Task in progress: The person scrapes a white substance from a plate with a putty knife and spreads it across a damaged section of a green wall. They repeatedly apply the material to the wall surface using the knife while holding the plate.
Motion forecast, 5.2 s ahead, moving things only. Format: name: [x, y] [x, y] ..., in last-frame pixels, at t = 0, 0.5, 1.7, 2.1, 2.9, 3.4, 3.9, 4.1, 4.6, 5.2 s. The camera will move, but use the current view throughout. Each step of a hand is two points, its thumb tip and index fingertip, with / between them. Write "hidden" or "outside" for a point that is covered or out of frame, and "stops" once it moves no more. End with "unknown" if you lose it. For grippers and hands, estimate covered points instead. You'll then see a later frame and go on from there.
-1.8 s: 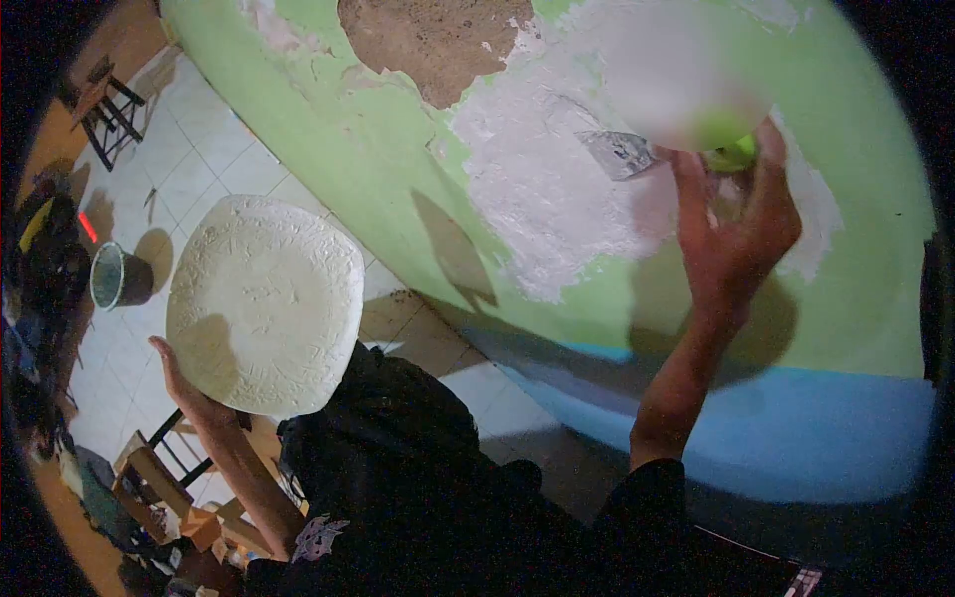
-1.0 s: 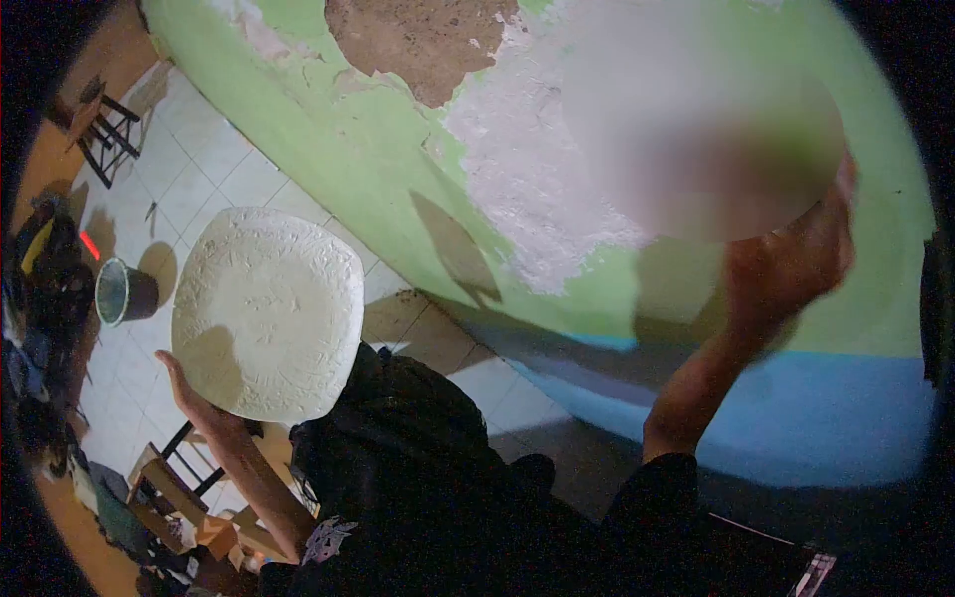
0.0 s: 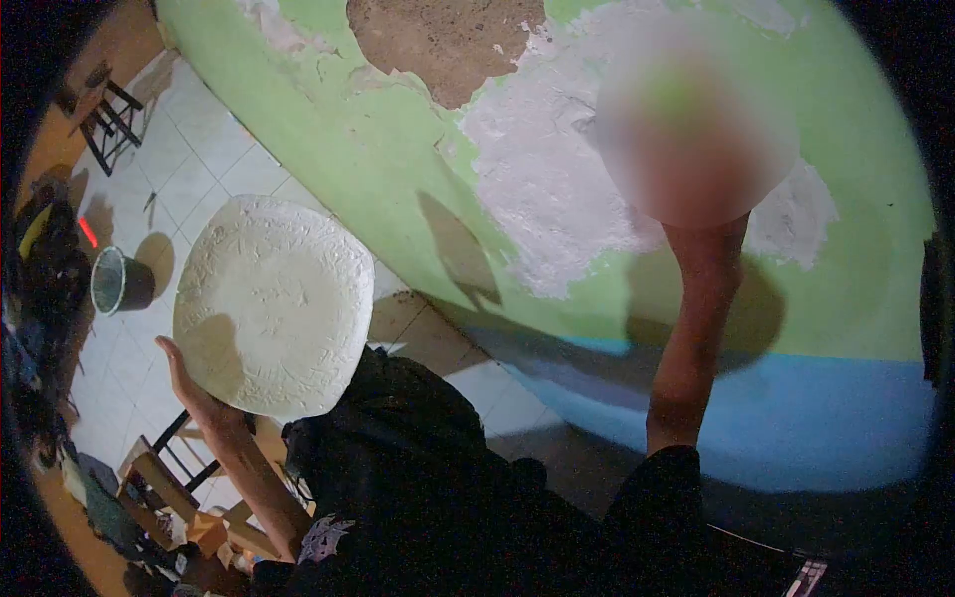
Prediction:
white square plate: [275, 306] [274, 305] [273, 308] [272, 307] [285, 312] [311, 329] [328, 345] [324, 348] [325, 336] [302, 331]
putty knife with green-tipped handle: hidden hidden [751, 211] [660, 227] [698, 275] [693, 270] [695, 296] [707, 342] [714, 298] [733, 340]
left hand: [163, 341]/[200, 313] [162, 338]/[200, 315] [157, 334]/[194, 303] [146, 325]/[189, 295] [138, 295]/[193, 269] [155, 301]/[219, 276] [176, 319]/[238, 290] [173, 325]/[231, 295] [173, 308]/[236, 282] [156, 304]/[219, 280]
right hand: [637, 107]/[667, 40] [683, 98]/[730, 50] [784, 226]/[831, 223] [680, 273]/[717, 282] [707, 323]/[737, 337] [690, 321]/[721, 328] [677, 341]/[718, 350] [703, 390]/[726, 401] [690, 344]/[732, 356] [715, 374]/[760, 382]

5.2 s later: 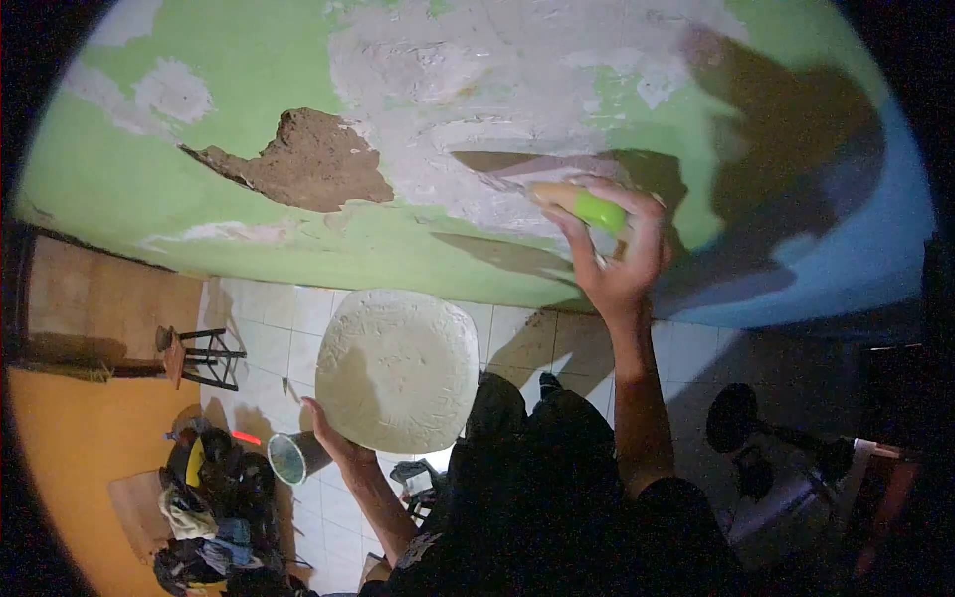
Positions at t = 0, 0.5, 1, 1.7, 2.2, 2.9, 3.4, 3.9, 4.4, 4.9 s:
white square plate: [397, 370] [395, 369] [387, 394] [386, 424] [397, 424] [396, 428] [411, 414] [363, 411] [350, 404] [364, 379]
putty knife with green-tipped handle: [528, 190] [568, 164] [486, 155] [609, 138] [629, 137] [503, 171] [651, 207] [477, 314] [497, 198] [617, 207]
left hand: [305, 398]/[336, 371] [307, 397]/[336, 370] [301, 427]/[326, 398] [309, 467]/[328, 436] [316, 465]/[334, 435] [320, 472]/[338, 440] [329, 452]/[351, 423] [286, 448]/[310, 420] [278, 434]/[299, 408] [284, 401]/[310, 379]
right hand: [558, 215]/[597, 185] [597, 181]/[631, 140] [518, 161]/[532, 124] [661, 149]/[700, 125] [675, 150]/[713, 129] [532, 193]/[572, 171] [700, 247]/[712, 245] [505, 356]/[482, 341] [524, 226]/[542, 207] [634, 236]/[652, 219]

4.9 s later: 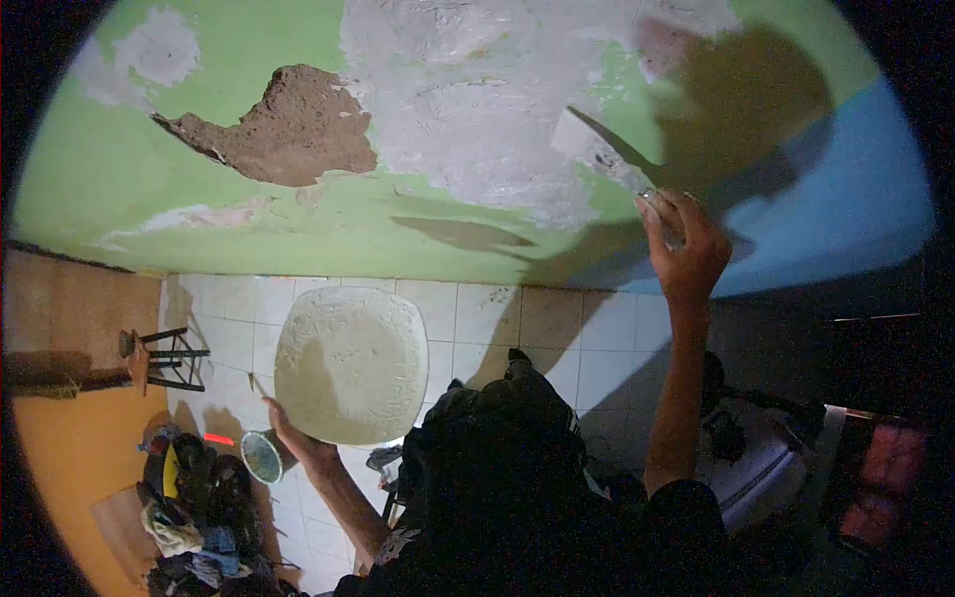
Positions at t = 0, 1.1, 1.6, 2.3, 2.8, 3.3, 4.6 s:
white square plate: [351, 366] [340, 369] [331, 386] [299, 422] [300, 407] [331, 418] [333, 427]
putty knife with green-tipped handle: [627, 176] [634, 152] [500, 142] [508, 162] [438, 171] [582, 218] [491, 200]
left hand: [266, 399]/[291, 372] [251, 406]/[277, 375] [245, 422]/[273, 389] [232, 457]/[252, 426] [227, 433]/[251, 407] [256, 446]/[280, 417] [261, 460]/[279, 432]
right hand: [643, 204]/[661, 189] [654, 189]/[668, 184] [521, 183]/[542, 168] [522, 192]/[542, 185] [466, 198]/[494, 177] [589, 255]/[609, 254] [489, 230]/[495, 228]

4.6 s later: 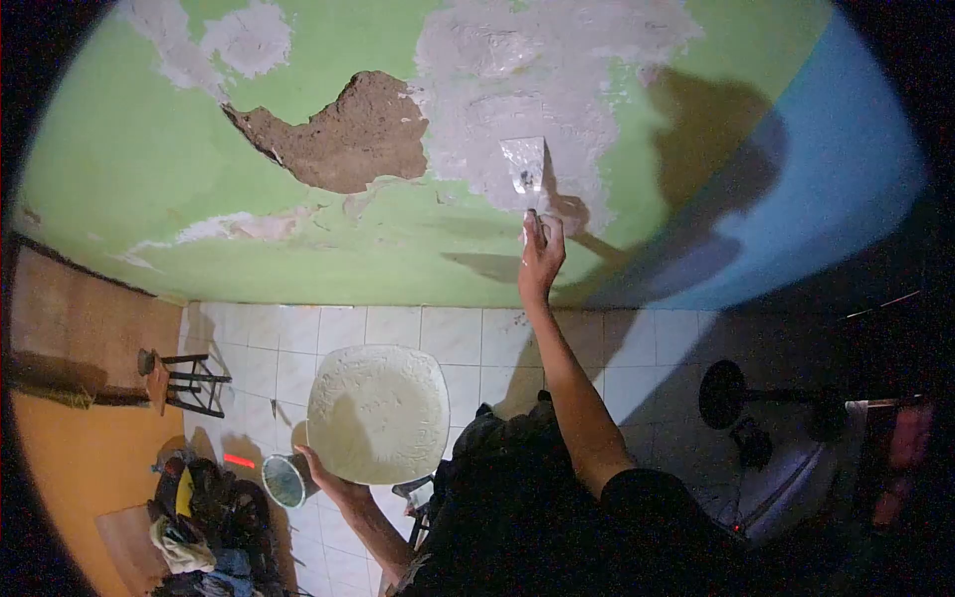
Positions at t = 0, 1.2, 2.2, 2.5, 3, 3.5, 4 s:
white square plate: [379, 415] [367, 379] [376, 341] [377, 341] [377, 344] [386, 331] [392, 323]
putty knife with green-tipped handle: [530, 194] [522, 183] [521, 168] [518, 183] [517, 193] [557, 137] [547, 135]
left hand: [301, 446]/[322, 420] [288, 407]/[313, 385] [298, 362]/[323, 344] [299, 361]/[325, 343] [298, 366]/[323, 348] [306, 347]/[333, 332] [312, 335]/[337, 323]
right hand: [530, 219]/[534, 220] [525, 204]/[529, 199] [522, 192]/[527, 188] [521, 202]/[526, 200] [524, 215]/[533, 209] [580, 153]/[588, 137] [570, 152]/[585, 139]

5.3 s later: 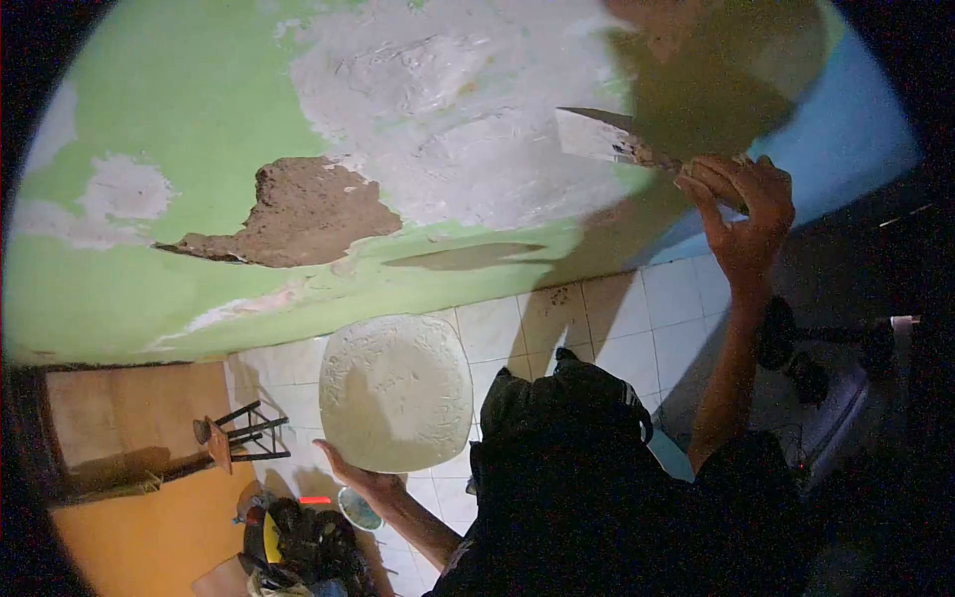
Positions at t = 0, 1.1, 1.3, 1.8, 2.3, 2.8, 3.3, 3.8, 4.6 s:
white square plate: [395, 394] [396, 412] [394, 410] [395, 427] [397, 427] [405, 415] [432, 439] hidden hidden
putty knife with green-tipped handle: [655, 160] [657, 149] [555, 192] [617, 166] [639, 144] [569, 232] [603, 284] [560, 321] [486, 231]
left hand: [315, 444]/[340, 413] [316, 462]/[337, 430] [316, 456]/[339, 426] [326, 473]/[346, 443] [324, 474]/[342, 445] [325, 461]/[344, 433] [353, 463]/[379, 438] unknown
right hand: [683, 178]/[692, 168] [675, 174]/[693, 156] [591, 206]/[599, 185] [634, 181]/[646, 164] [669, 172]/[680, 154] [599, 243]/[613, 225] [629, 292]/[623, 297] [562, 344]/[568, 334] [479, 260]/[476, 266]

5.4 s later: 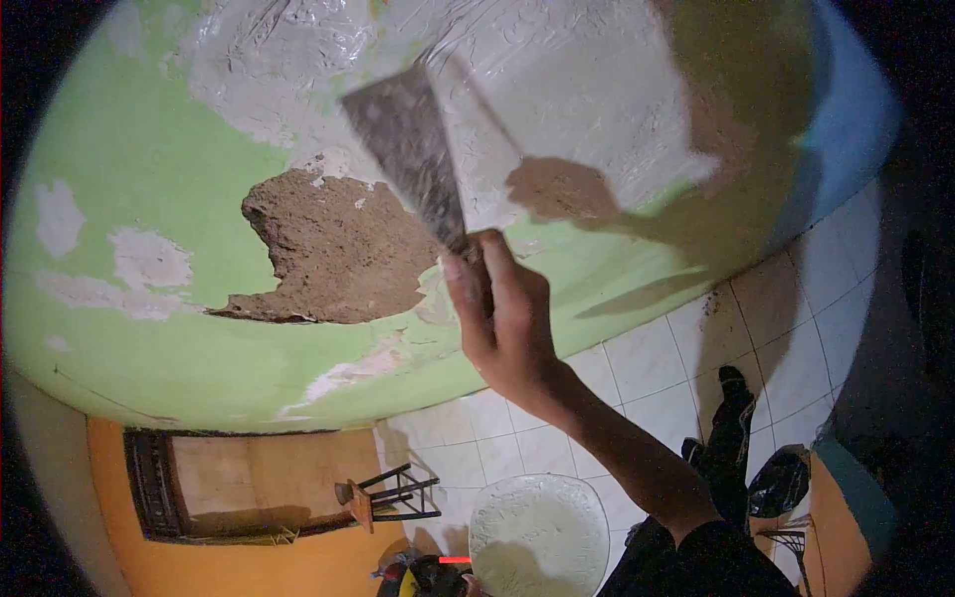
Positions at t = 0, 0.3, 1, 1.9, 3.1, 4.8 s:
putty knife with green-tipped handle: [446, 224] [454, 197] [439, 240] [413, 252] [457, 185] [502, 231]
right hand: [444, 274]/[460, 260] [448, 238]/[468, 233] [447, 277]/[463, 256] [414, 292]/[427, 283] [429, 220]/[451, 245] [529, 250]/[469, 300]

